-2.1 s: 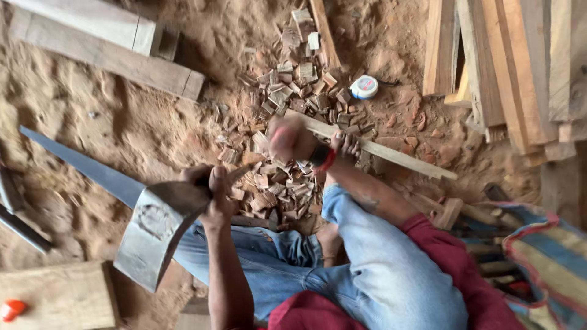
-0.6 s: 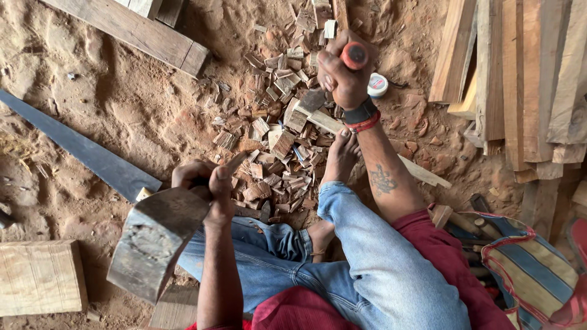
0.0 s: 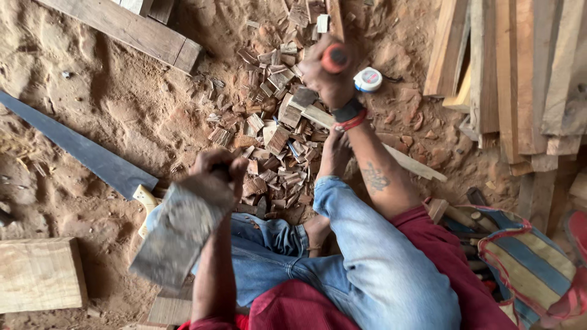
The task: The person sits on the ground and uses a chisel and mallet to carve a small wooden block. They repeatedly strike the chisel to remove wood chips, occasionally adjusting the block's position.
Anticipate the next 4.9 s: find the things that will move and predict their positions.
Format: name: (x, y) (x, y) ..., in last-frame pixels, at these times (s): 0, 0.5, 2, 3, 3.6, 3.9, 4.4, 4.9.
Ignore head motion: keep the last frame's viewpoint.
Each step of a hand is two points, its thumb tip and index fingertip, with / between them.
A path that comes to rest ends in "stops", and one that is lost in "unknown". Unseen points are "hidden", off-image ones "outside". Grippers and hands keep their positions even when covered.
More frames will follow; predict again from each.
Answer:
steel adze hammer with wooden handle: (183, 225) (91, 45) (211, 102) (222, 76) (138, 209) (133, 246) (123, 242) (120, 237)
chisel with orange handle: (328, 66) (312, 75) (295, 87) (294, 90) (367, 77) (344, 94) (355, 98) (345, 107)
long narrow pale wooden strip: (371, 142) (371, 142) (371, 142) (371, 142) (371, 142) (367, 122) (376, 126) (370, 146)
left hand: (241, 155)/(229, 152) (87, 160)/(53, 115) (224, 132)/(220, 106) (256, 140)/(244, 135) (214, 158)/(206, 178) (183, 187)/(189, 205) (173, 189)/(183, 203) (171, 182)/(178, 199)
right hand: (307, 60)/(313, 62) (287, 82)/(298, 82) (274, 92)/(283, 89) (276, 87)/(282, 93) (337, 94)/(347, 91) (332, 102)/(337, 96) (338, 121)/(334, 93) (331, 123)/(330, 118)

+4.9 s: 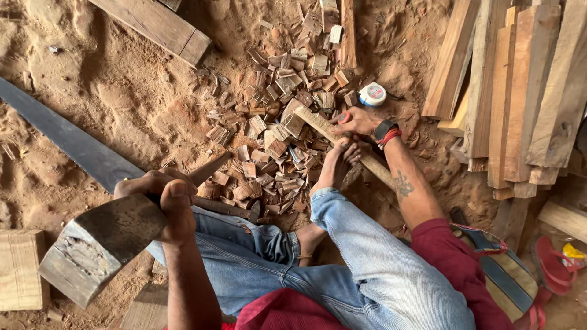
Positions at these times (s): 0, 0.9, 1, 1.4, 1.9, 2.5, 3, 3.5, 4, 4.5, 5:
steel adze hammer with wooden handle: (115, 238) (114, 238) (113, 240) (114, 243) (114, 244) (115, 245) (112, 235) (175, 125) (174, 116) (189, 125) (235, 119)
chisel with orange handle: (345, 117) (381, 75) (365, 71) (362, 87) (352, 84) (347, 81) (339, 96) (323, 100) (311, 103) hidden hidden
left hand: (177, 182)/(179, 199) (174, 182)/(173, 200) (174, 184)/(175, 202) (169, 190)/(177, 202) (169, 189)/(176, 204) (171, 191)/(176, 208) (164, 180)/(140, 178) (253, 128)/(246, 130) (288, 122)/(281, 127) (286, 130)/(284, 118) (267, 120)/(264, 98)
right hand: (330, 132)/(328, 126) (379, 72)/(385, 66) (374, 74)/(377, 56) (350, 80)/(353, 81) (336, 73)/(340, 82) (330, 69)/(336, 78) (318, 91)/(325, 93) (293, 105)/(302, 96) (287, 102)/(292, 81) (283, 114)/(286, 85) (294, 104)/(287, 84)

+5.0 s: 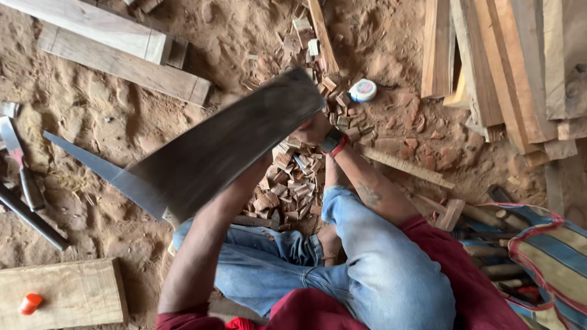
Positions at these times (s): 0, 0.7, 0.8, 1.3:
steel adze hammer with wooden handle: (225, 142) (246, 128) (226, 121) (165, 177)
chisel with orange handle: hidden (309, 111) (312, 83) (359, 83)
left hand: (253, 137)/(244, 120) (265, 146)/(252, 139) (260, 146)/(248, 133) (217, 138)/(210, 143)
right hand: (287, 118)/(280, 102) (285, 103)/(290, 104) (307, 74)/(303, 81) (390, 70)/(399, 75)

